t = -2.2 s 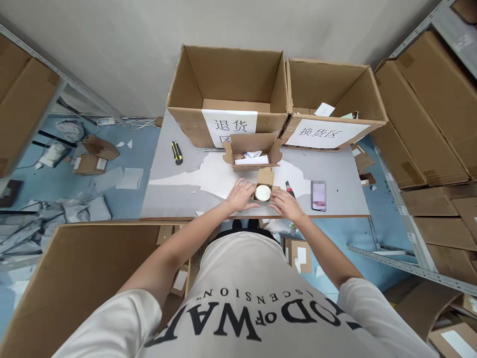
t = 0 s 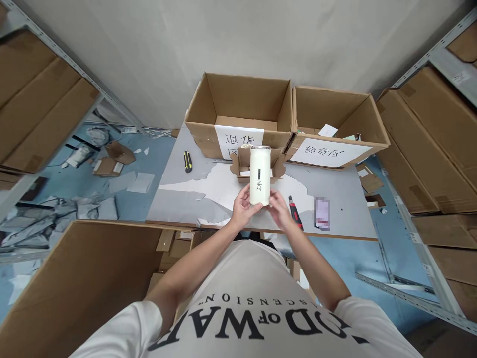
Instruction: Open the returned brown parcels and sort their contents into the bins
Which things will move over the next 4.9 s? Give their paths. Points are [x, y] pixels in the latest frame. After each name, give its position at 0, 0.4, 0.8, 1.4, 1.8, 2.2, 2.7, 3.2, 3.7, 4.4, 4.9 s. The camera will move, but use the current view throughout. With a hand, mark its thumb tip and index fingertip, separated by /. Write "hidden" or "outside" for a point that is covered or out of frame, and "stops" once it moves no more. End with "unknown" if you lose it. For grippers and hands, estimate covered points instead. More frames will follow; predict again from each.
cream bottle with loop strap: [260, 176] [266, 185] [267, 180] [263, 178] [266, 181] [270, 180] [270, 181] [275, 185] [280, 192] [269, 199] [270, 194]
left hand: [263, 205]/[252, 185] [268, 214]/[254, 192] [247, 201]/[261, 202] [252, 204]/[251, 198] [263, 211]/[246, 199] [248, 203]/[257, 200] [262, 212]/[252, 201] [261, 208]/[249, 187] [256, 205]/[254, 192] [265, 216]/[258, 195] [263, 216]/[257, 194]
right hand: [269, 193]/[266, 186] [271, 159]/[277, 158] [282, 156]/[283, 153] [289, 153]/[284, 144] [271, 158]/[275, 152] [280, 155]/[279, 149] [280, 160]/[279, 148] [294, 178]/[301, 167] [296, 194]/[306, 184] [282, 208]/[286, 191] [283, 212]/[279, 200]

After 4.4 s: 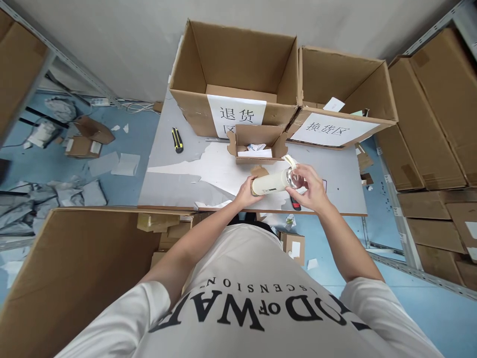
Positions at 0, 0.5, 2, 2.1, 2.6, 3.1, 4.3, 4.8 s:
green and white product box: [259, 186] [260, 186] [263, 187] [263, 188] [262, 187] [262, 187] [346, 128] [331, 85]
left hand: [265, 198]/[259, 177] [264, 198]/[257, 176] [262, 198]/[259, 186] [262, 200]/[260, 188] [261, 197]/[255, 183] [262, 198]/[257, 180] [251, 197]/[245, 175] [246, 195]/[241, 186]
right hand: [288, 191]/[293, 174] [289, 196]/[286, 184] [270, 184]/[267, 180] [267, 177]/[266, 169] [262, 197]/[261, 185] [260, 196]/[260, 189] [357, 139]/[375, 121] [329, 78]/[340, 73]

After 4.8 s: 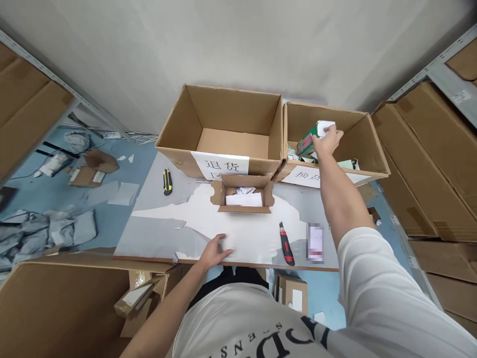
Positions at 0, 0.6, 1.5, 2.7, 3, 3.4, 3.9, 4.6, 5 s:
green and white product box: [315, 139] [310, 147] stops
small brown parcel with white label: [244, 195] [244, 195] [242, 218] [234, 238] [237, 238] [238, 237] [238, 237] [236, 240] [241, 245]
red and black utility knife: [286, 245] [286, 245] [286, 245] [286, 245] [286, 245] [284, 241] [282, 220] [231, 232] [244, 229]
left hand: [230, 250]/[226, 238] [230, 244]/[225, 234] [222, 227]/[217, 216] [213, 246]/[207, 233] [224, 237]/[212, 232] [224, 237]/[211, 231] [224, 238]/[210, 232] [221, 236]/[211, 230] [217, 244]/[209, 238]
right hand: [312, 133]/[322, 129] [305, 143]/[316, 142] [262, 232]/[264, 229] [261, 250]/[263, 246] [261, 240]/[264, 244] [280, 246]/[290, 241] [282, 236]/[282, 218] [247, 237]/[226, 230] [256, 237]/[240, 229]

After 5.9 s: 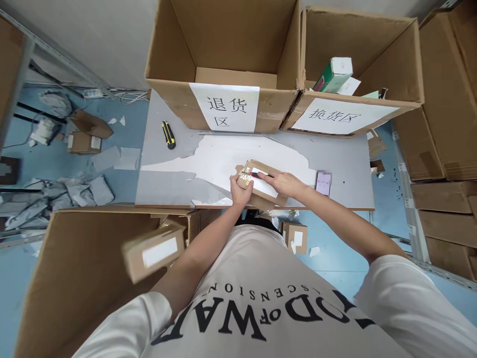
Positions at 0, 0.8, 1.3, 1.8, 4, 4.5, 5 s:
small brown parcel with white label: [262, 186] [265, 184] [267, 186] [266, 187] [311, 253] [322, 244] [322, 244]
red and black utility knife: [263, 176] [278, 184] [305, 201] [309, 177] [299, 176] stops
crumpled white paper: hidden hidden hidden hidden [257, 194] [257, 195] [298, 225]
left hand: [252, 181]/[240, 175] [253, 182]/[241, 176] [253, 182]/[241, 177] [252, 183]/[240, 177] [293, 244]/[288, 230] [258, 199]/[253, 189] [295, 246]/[298, 223]
right hand: [276, 182]/[258, 174] [293, 190]/[274, 182] [331, 213]/[304, 198] [309, 179]/[309, 177] [331, 299]/[327, 280] [273, 203]/[268, 197] [300, 248]/[299, 232]

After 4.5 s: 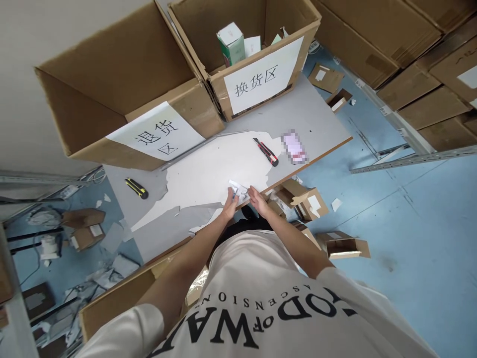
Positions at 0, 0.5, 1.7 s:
crumpled white paper: [238, 191] [286, 195] hidden
left hand: [238, 195]/[234, 188] [290, 216]/[287, 193] [280, 196]/[277, 188]
right hand: [254, 190]/[250, 187] [295, 215]/[290, 200] [297, 172]/[307, 164]

